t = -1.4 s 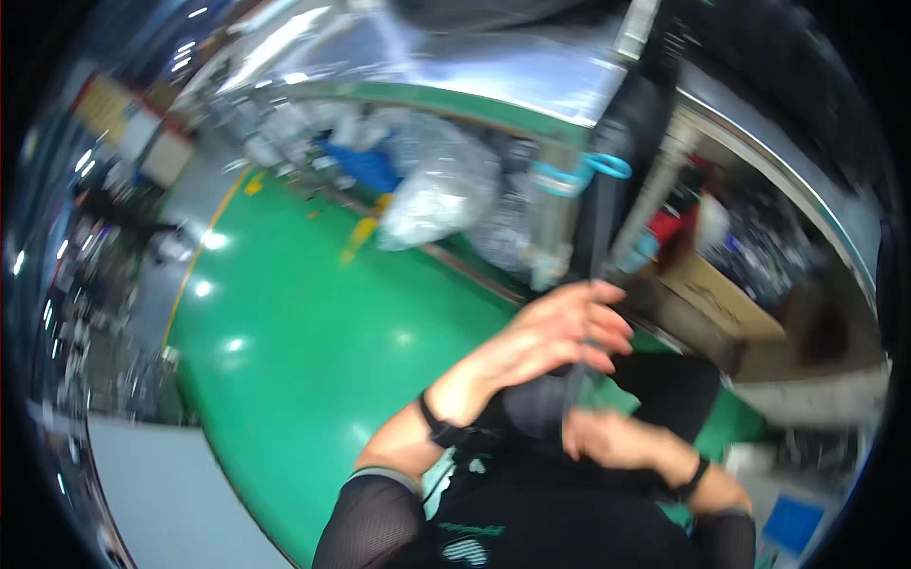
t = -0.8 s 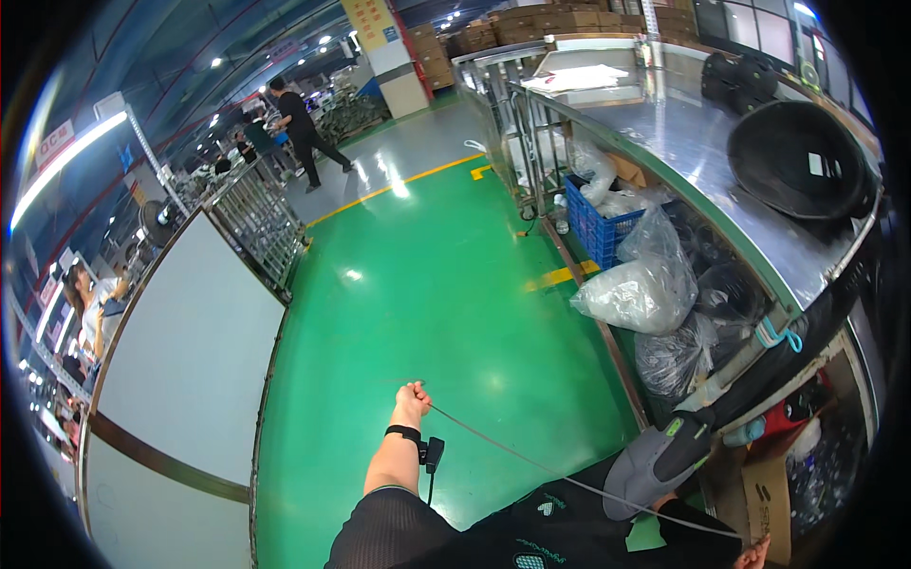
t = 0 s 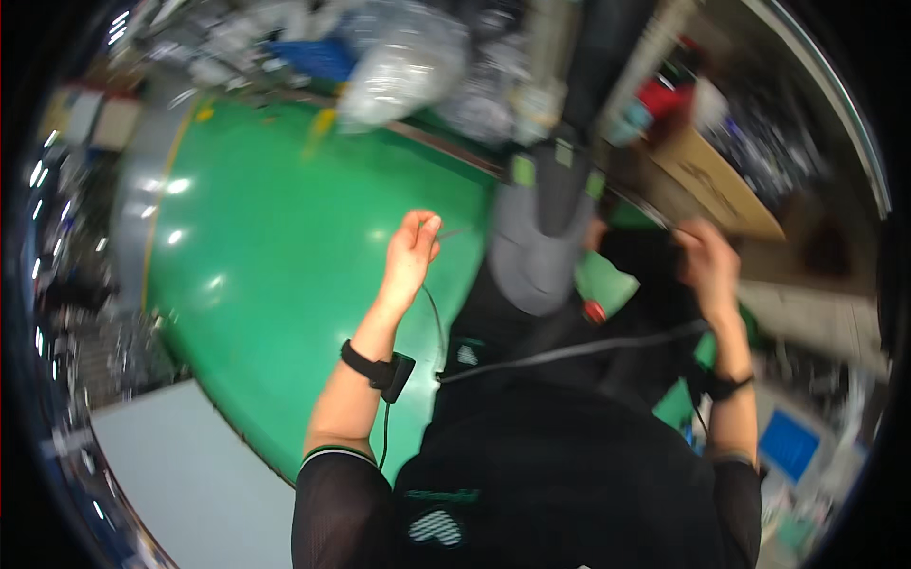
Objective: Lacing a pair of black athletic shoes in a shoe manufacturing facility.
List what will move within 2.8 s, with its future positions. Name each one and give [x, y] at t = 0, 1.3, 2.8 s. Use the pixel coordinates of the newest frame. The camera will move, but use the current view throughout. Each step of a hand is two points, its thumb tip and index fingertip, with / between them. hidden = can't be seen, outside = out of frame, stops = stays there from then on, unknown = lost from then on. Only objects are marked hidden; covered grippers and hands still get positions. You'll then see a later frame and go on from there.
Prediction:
gray shoelace: [569, 351] [548, 363] [554, 360]
black and gray athletic shoe: [544, 228] [593, 222] [570, 216]
left hand: [427, 223]/[430, 227] [541, 239]/[527, 241] [552, 221]/[548, 220]
right hand: [689, 242]/[685, 235] [588, 255]/[593, 253] [595, 232]/[593, 229]

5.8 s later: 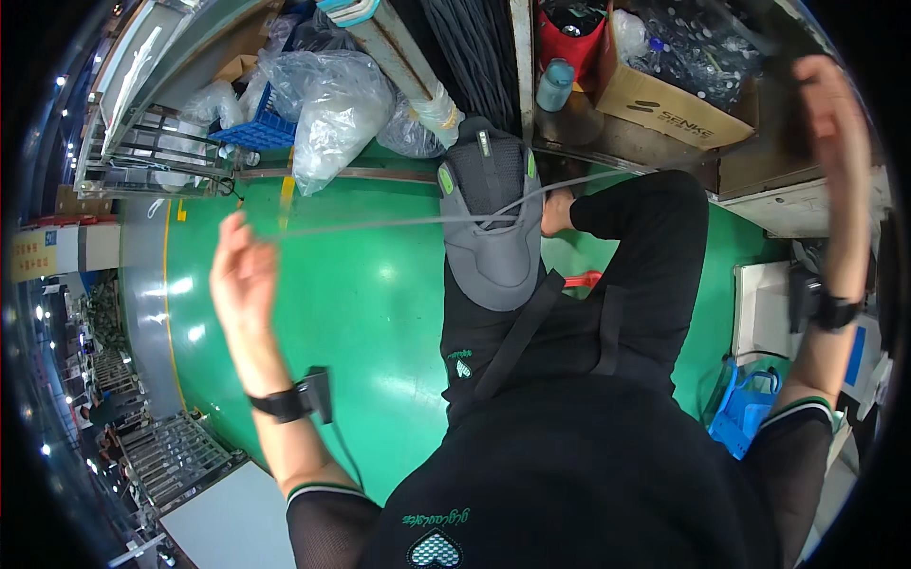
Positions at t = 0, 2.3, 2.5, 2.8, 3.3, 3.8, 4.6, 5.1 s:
gray shoelace: [487, 219] [475, 234] [460, 246] [477, 240] [485, 230] [488, 228] [484, 227] [491, 218]
left hand: [232, 237]/[235, 215] [260, 226]/[269, 224] [97, 355]/[98, 350] [227, 280]/[230, 267] [444, 234]/[443, 240] [451, 225]/[444, 230] [450, 222]/[446, 207] [464, 222]/[455, 218]
right hand: [821, 79]/[802, 67] [513, 230]/[525, 221] [502, 230]/[513, 220] [546, 185]/[538, 180] [525, 212]/[527, 220] [531, 213]/[537, 213] [529, 201]/[526, 187] [519, 213]/[529, 204]

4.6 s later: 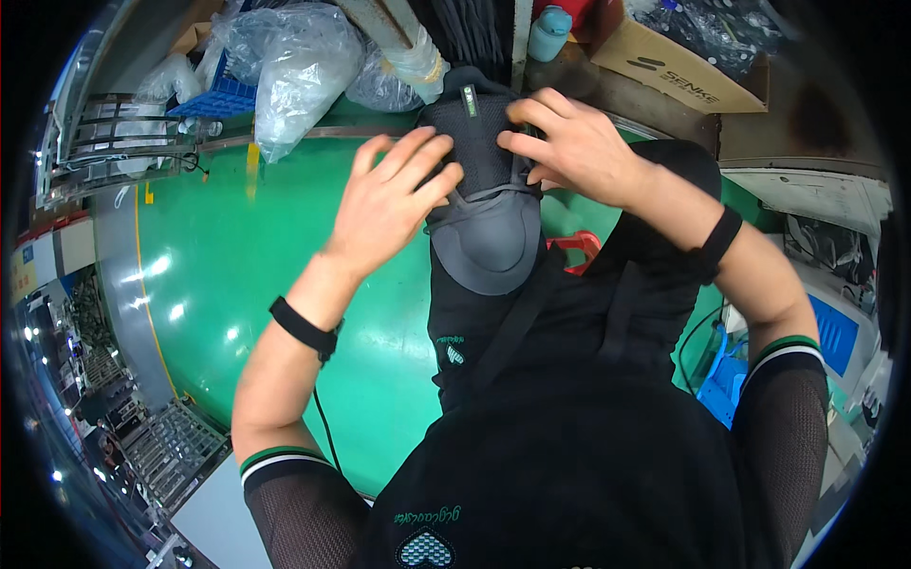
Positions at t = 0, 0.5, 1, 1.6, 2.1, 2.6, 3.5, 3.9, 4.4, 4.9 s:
gray shoelace: [484, 198] [491, 184] [492, 184] [498, 184] [487, 185] [485, 187] [490, 188] [486, 188] [489, 184] [511, 182]
black and gray athletic shoe: [481, 185] [485, 182] [487, 182] [489, 173] [489, 173] [489, 173] [483, 180] [485, 171] [494, 166] [510, 172]
left hand: [444, 191]/[439, 175] [459, 189]/[449, 185] [467, 164]/[456, 171] [458, 179]/[458, 150] [172, 286]/[171, 287] [431, 178]/[429, 176] [454, 169]/[442, 179] [439, 177]/[439, 153] [472, 128]/[458, 128] [485, 160]/[467, 131]
right hand: [537, 167]/[535, 151] [523, 180]/[535, 168] [523, 173]/[526, 165] [496, 166]/[491, 185] [783, 169]/[779, 164] [536, 168]/[541, 170] [545, 151]/[532, 124] [541, 161]/[541, 150] [505, 167]/[514, 168] [510, 238]/[512, 235]

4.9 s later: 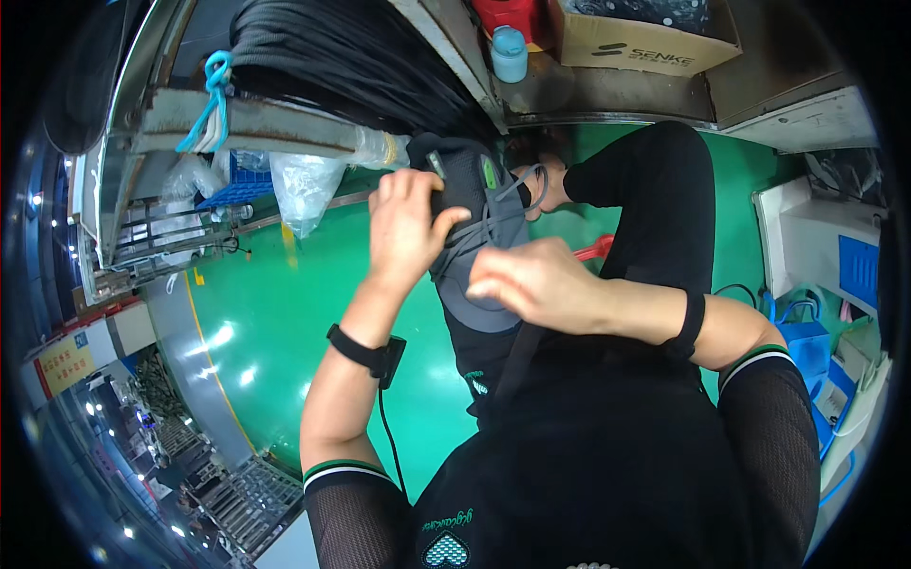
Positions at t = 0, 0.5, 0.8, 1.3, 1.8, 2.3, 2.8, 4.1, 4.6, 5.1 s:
gray shoelace: [481, 233] [484, 233] [485, 236] [487, 237] [487, 222] [475, 239] [470, 236] [475, 233] [454, 227] [453, 232]
left hand: [462, 216]/[438, 194] [438, 219]/[436, 210] [447, 220]/[448, 214] [448, 214]/[447, 214] [464, 215]/[458, 194] [443, 183]/[439, 185] [442, 233]/[435, 229] [454, 226]/[440, 217] [389, 236]/[385, 232] [254, 338]/[253, 344]
right hand: [480, 290]/[487, 284] [514, 205]/[502, 208] [498, 206]/[497, 209] [498, 205]/[496, 204] [484, 182]/[481, 177] [479, 208]/[472, 202] [476, 198]/[466, 187] [478, 202]/[463, 183] [527, 163]/[511, 153] [723, 80]/[710, 68]

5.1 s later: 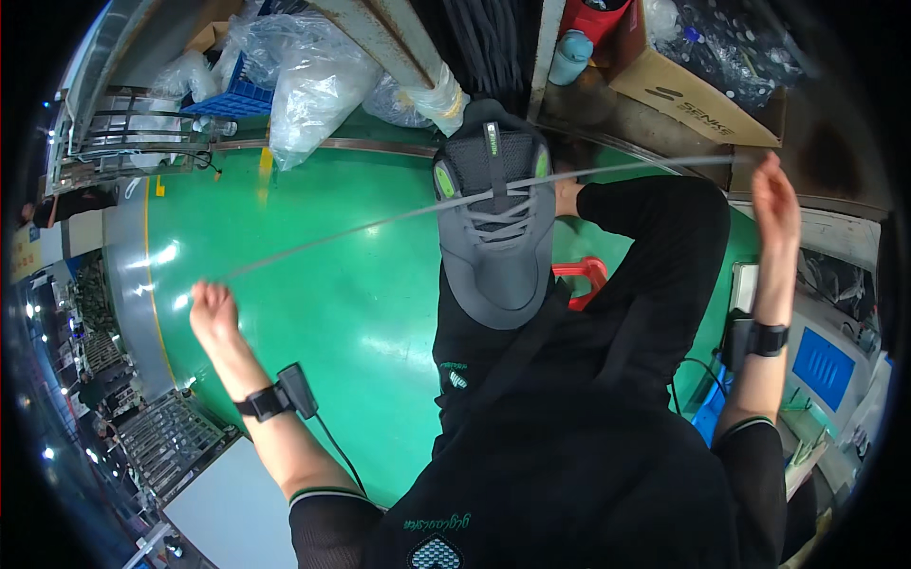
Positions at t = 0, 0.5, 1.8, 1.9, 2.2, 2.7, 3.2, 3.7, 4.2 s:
left hand: [216, 263]/[213, 269] [482, 237]/[487, 224] [484, 254]/[474, 249] [482, 238]/[465, 231] [467, 246]/[454, 215] [214, 255]/[226, 241] [232, 232]/[251, 222] [163, 278]/[172, 266] [438, 202]/[437, 191]
right hand: [766, 170]/[759, 155] [536, 280]/[532, 263] [529, 213]/[530, 205] [536, 215]/[537, 208] [567, 218]/[570, 210] [547, 196]/[551, 194] [549, 212]/[552, 202] [544, 229]/[530, 201] [562, 180]/[552, 176]

